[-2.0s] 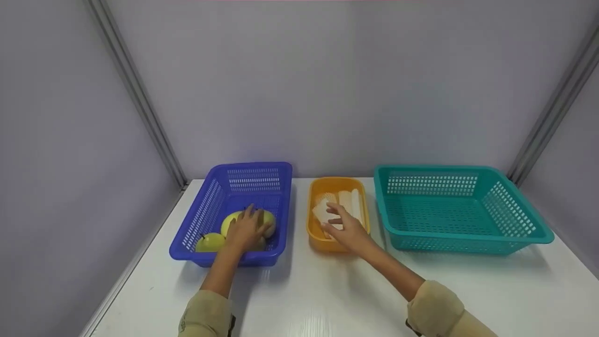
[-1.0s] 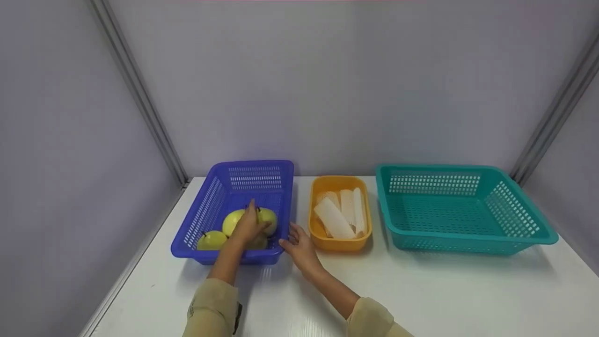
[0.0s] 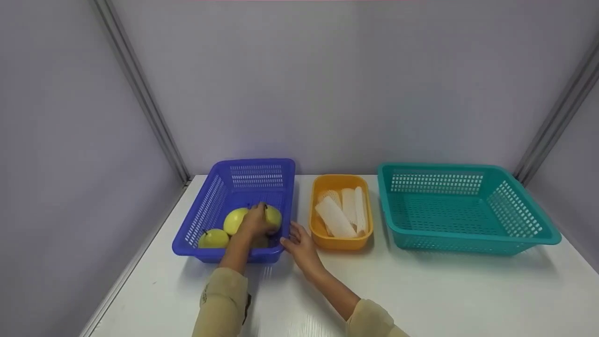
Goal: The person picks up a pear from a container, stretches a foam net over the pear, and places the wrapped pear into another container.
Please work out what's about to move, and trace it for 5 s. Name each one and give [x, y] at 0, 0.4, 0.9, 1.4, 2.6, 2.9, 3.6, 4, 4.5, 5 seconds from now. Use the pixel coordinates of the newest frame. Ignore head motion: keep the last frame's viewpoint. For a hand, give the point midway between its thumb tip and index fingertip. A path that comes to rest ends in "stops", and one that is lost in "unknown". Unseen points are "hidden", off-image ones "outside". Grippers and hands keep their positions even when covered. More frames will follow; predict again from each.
yellow-green pear: [271, 219] [270, 213] [270, 208] [278, 199] [339, 248] [345, 261] [351, 279] [350, 281] stops
left hand: [269, 217] [269, 211] [268, 206] [277, 198] [340, 249] [347, 261] [348, 280] [348, 283] stops
right hand: [283, 230] [284, 231] [284, 230] [302, 213] [341, 246] [346, 257] [352, 273] [353, 277] stops

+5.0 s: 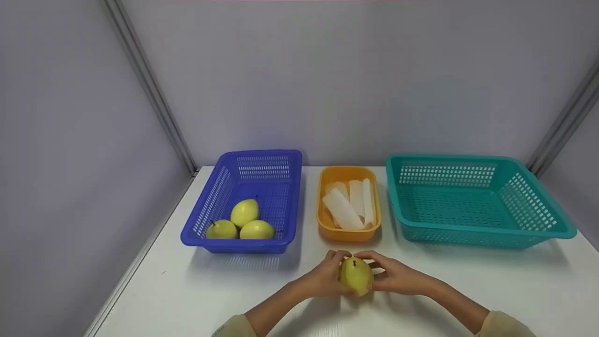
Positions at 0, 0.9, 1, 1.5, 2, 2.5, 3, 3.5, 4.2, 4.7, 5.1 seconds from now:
white foam net sleeve: [368, 201] [368, 201] [368, 201] [368, 201] [368, 201] [365, 200] [362, 197] [355, 191] [359, 192] [359, 204] [360, 212]
left hand: [353, 276] [312, 226] [310, 222] [317, 216] [320, 218] [319, 220] [320, 218] [318, 220] [319, 220] [319, 222] [323, 230]
right hand: [358, 270] [364, 244] [362, 238] [359, 221] [361, 213] [360, 205] [361, 205] [363, 199] [371, 200] [369, 214] [369, 222]

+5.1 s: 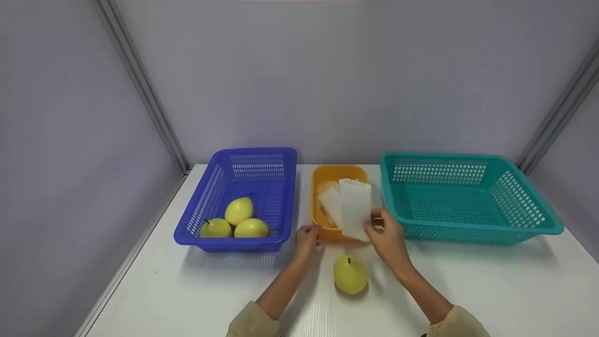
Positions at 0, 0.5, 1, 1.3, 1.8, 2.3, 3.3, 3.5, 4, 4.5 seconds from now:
white foam net sleeve: [356, 210] [354, 214] [357, 211] [359, 207] [356, 208] [354, 211] [350, 233] [350, 239] [348, 255] [349, 265]
left hand: [318, 228] [333, 229] [339, 234] [337, 228] [334, 217] [337, 217] [340, 228] [338, 231] [333, 246] [333, 253]
right hand: [364, 219] [363, 225] [364, 223] [361, 221] [357, 221] [356, 214] [359, 220] [358, 227] [353, 245] [355, 252]

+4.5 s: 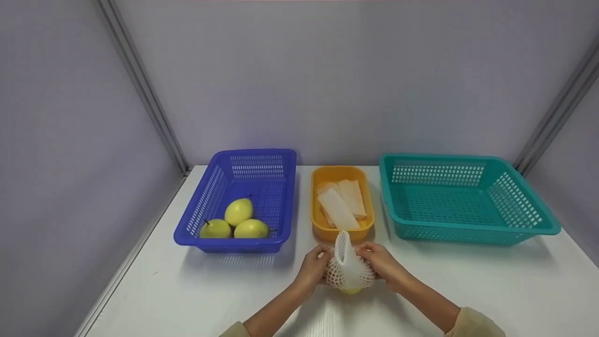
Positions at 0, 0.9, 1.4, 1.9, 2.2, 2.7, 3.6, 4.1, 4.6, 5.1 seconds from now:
left hand: [332, 254] [334, 256] [332, 260] [331, 262] [331, 263] [330, 266] [352, 271] [353, 273] [349, 274] [346, 277]
right hand: [355, 252] [360, 256] [358, 258] [356, 261] [357, 262] [357, 262] [360, 254] [356, 267] [355, 271] [354, 272]

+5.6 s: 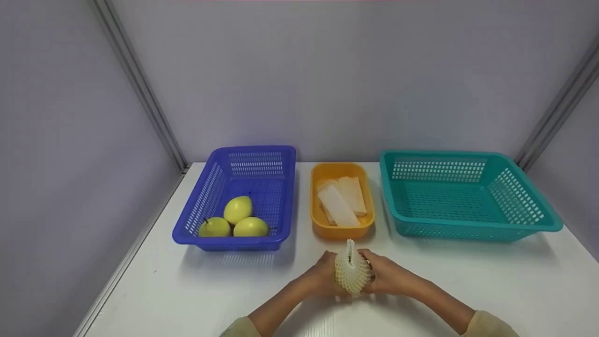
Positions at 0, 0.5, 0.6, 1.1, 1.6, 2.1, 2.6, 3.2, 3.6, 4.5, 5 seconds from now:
yellow-green pear: [352, 275] [352, 275] [352, 275] [352, 276] [353, 269] [350, 238] [350, 227] [353, 236] [353, 238] [357, 244] [360, 244]
white foam net sleeve: [352, 270] [352, 270] [352, 270] [352, 270] [353, 264] [350, 234] [350, 225] [353, 235] [353, 237] [357, 240] [360, 242]
left hand: [350, 279] [342, 275] [342, 275] [341, 276] [346, 275] [348, 241] [345, 224] [349, 237] [349, 239] [353, 243] [358, 244]
right hand: [352, 271] [353, 272] [353, 272] [353, 273] [354, 267] [358, 239] [363, 223] [367, 228] stops

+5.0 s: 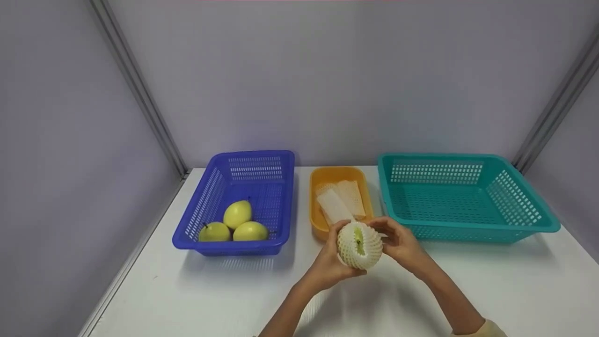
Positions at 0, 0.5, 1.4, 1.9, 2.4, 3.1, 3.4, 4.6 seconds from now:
yellow-green pear: [359, 247] [354, 237] [369, 237] [368, 238] [366, 243] [359, 238] [367, 233] [358, 238]
white foam net sleeve: [359, 245] [353, 233] [368, 233] [367, 234] [363, 239] [358, 235] [365, 232] [357, 235]
left hand: [357, 247] [352, 237] [349, 238] [355, 239] [361, 241] [352, 231] stops
right hand: [367, 235] [371, 228] [372, 230] [375, 226] [373, 228] [368, 225] [372, 223] [373, 227]

